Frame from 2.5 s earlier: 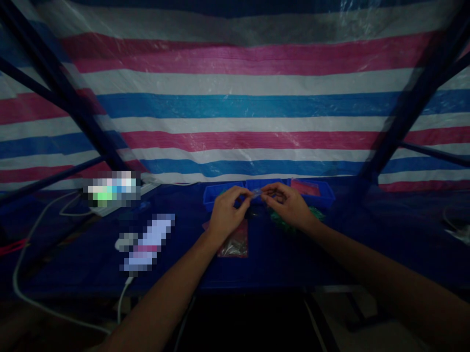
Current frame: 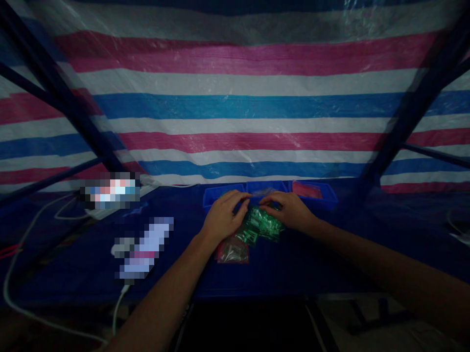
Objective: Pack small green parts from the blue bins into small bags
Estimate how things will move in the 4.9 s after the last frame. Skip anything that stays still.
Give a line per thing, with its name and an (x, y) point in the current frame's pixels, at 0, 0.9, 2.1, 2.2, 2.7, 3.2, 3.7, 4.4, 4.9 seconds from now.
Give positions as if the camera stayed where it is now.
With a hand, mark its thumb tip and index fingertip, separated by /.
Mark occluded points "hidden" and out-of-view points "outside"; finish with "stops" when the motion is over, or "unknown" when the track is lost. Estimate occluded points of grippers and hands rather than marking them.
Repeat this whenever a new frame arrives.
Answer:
small green bag of parts: (258, 213) (259, 208) (259, 199) (259, 199) (260, 199) (262, 197) (264, 193) (256, 199) (263, 196)
left hand: (249, 203)/(255, 197) (259, 206)/(259, 191) (254, 203)/(255, 187) (256, 204)/(257, 187) (258, 204)/(257, 191) (259, 204)/(263, 200) (258, 203)/(262, 193) (258, 204)/(255, 183) (262, 209)/(263, 195)
right hand: (263, 208)/(259, 205) (263, 209)/(260, 201) (265, 205)/(262, 196) (265, 205)/(263, 190) (262, 208)/(264, 197) (264, 205)/(266, 194) (267, 199)/(272, 192) (263, 206)/(260, 198) (266, 200)/(268, 196)

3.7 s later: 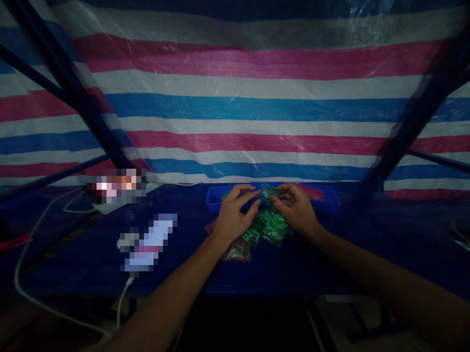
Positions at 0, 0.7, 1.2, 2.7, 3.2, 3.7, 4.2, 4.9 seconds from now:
small green bag of parts: (267, 194) (258, 199) (266, 196) (260, 197) (269, 193) (246, 191) (236, 195) (233, 196)
left hand: (261, 203)/(265, 193) (260, 204)/(259, 183) (265, 209)/(266, 195) (258, 201)/(258, 190) (266, 207)/(265, 194) (247, 194)/(245, 184) (232, 197)/(237, 195) (245, 198)/(249, 198)
right hand: (270, 200)/(275, 193) (266, 206)/(263, 198) (269, 200)/(270, 196) (271, 200)/(275, 182) (271, 197)/(272, 194) (272, 197)/(268, 195) (262, 220)/(257, 215) (264, 222)/(257, 213)

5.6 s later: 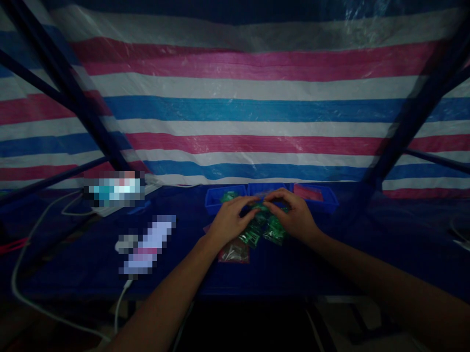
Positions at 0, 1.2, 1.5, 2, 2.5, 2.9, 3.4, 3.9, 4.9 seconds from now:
small green bag of parts: (261, 208) (252, 198) (254, 201) (255, 202) (261, 199) (256, 194) (263, 186) (245, 192) (230, 196)
left hand: (259, 212)/(261, 200) (254, 203)/(253, 187) (258, 206)/(247, 179) (260, 209)/(254, 184) (255, 202)/(257, 187) (257, 205)/(259, 198) (256, 204)/(255, 190) (244, 195)/(249, 188) (247, 200)/(250, 200)
right hand: (267, 205)/(266, 200) (265, 207)/(265, 198) (264, 208)/(263, 194) (264, 209)/(261, 199) (271, 200)/(267, 198) (263, 216)/(259, 207) (270, 201)/(265, 191) (266, 210)/(262, 209) (259, 228)/(259, 227)

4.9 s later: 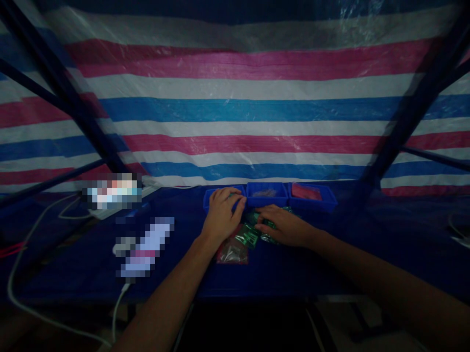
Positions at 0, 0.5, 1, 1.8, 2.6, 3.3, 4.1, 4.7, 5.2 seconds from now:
small green bag of parts: (252, 221) (258, 222) (256, 220) (257, 207) (259, 204) (259, 202) (259, 200) (261, 203) (256, 200)
left hand: (245, 200)/(248, 200) (254, 211)/(258, 204) (253, 213)/(257, 200) (255, 213)/(256, 195) (257, 209)/(258, 190) (258, 210)/(260, 198) (260, 209)/(260, 191) (254, 206)/(260, 200) (251, 202)/(252, 185)
right hand: (258, 228)/(258, 227) (262, 215)/(255, 218) (261, 221)/(256, 222) (267, 205)/(260, 205) (264, 210)/(267, 201) (262, 208)/(263, 209) (266, 206)/(263, 197) (272, 204)/(262, 200) (265, 203)/(263, 206)

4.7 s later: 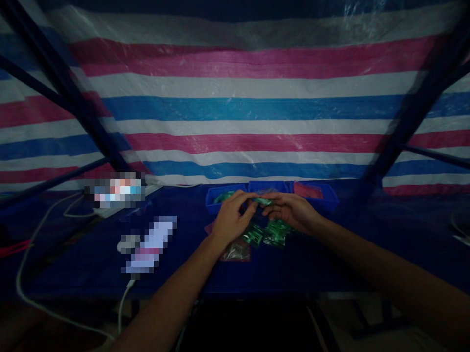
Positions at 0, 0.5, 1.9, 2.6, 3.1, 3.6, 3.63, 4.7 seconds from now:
small green bag of parts: (263, 201) (258, 199) (228, 197) (228, 197) (228, 197) (228, 197) (228, 197) hidden
small green bag of parts: (253, 236) (253, 236) (263, 203) (262, 202) (264, 201) (267, 198) (266, 199) (263, 201)
left hand: (256, 204)/(261, 198) (252, 200)/(253, 184) (266, 220)/(264, 189) (264, 212)/(262, 193) (258, 206)/(262, 200) (266, 215)/(268, 199) (265, 215)/(268, 200) (257, 205)/(261, 202)
right hand: (273, 202)/(263, 198) (267, 202)/(265, 205) (267, 204)/(268, 192) (268, 203)/(266, 196) (270, 196)/(265, 206) (267, 202)/(272, 203) (267, 203)/(270, 204) (270, 204)/(269, 201)

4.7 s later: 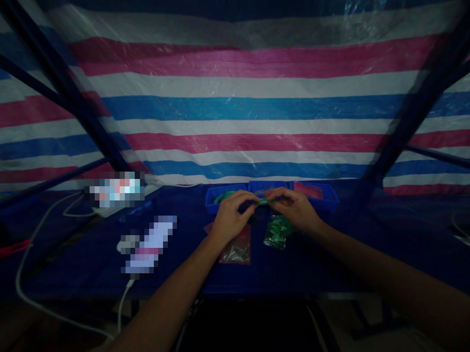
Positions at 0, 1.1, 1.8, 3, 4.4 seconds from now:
small green bag of parts: (263, 201) (259, 198) (259, 194) hidden (224, 197)
left hand: (258, 205)/(261, 202) (257, 203)/(261, 196) (253, 200)/(251, 182) (249, 202)/(254, 197) (259, 205)/(260, 196)
right hand: (270, 204)/(269, 201) (273, 202)/(267, 204) (268, 208)/(260, 198) (263, 220)/(254, 218) (265, 206)/(266, 207)

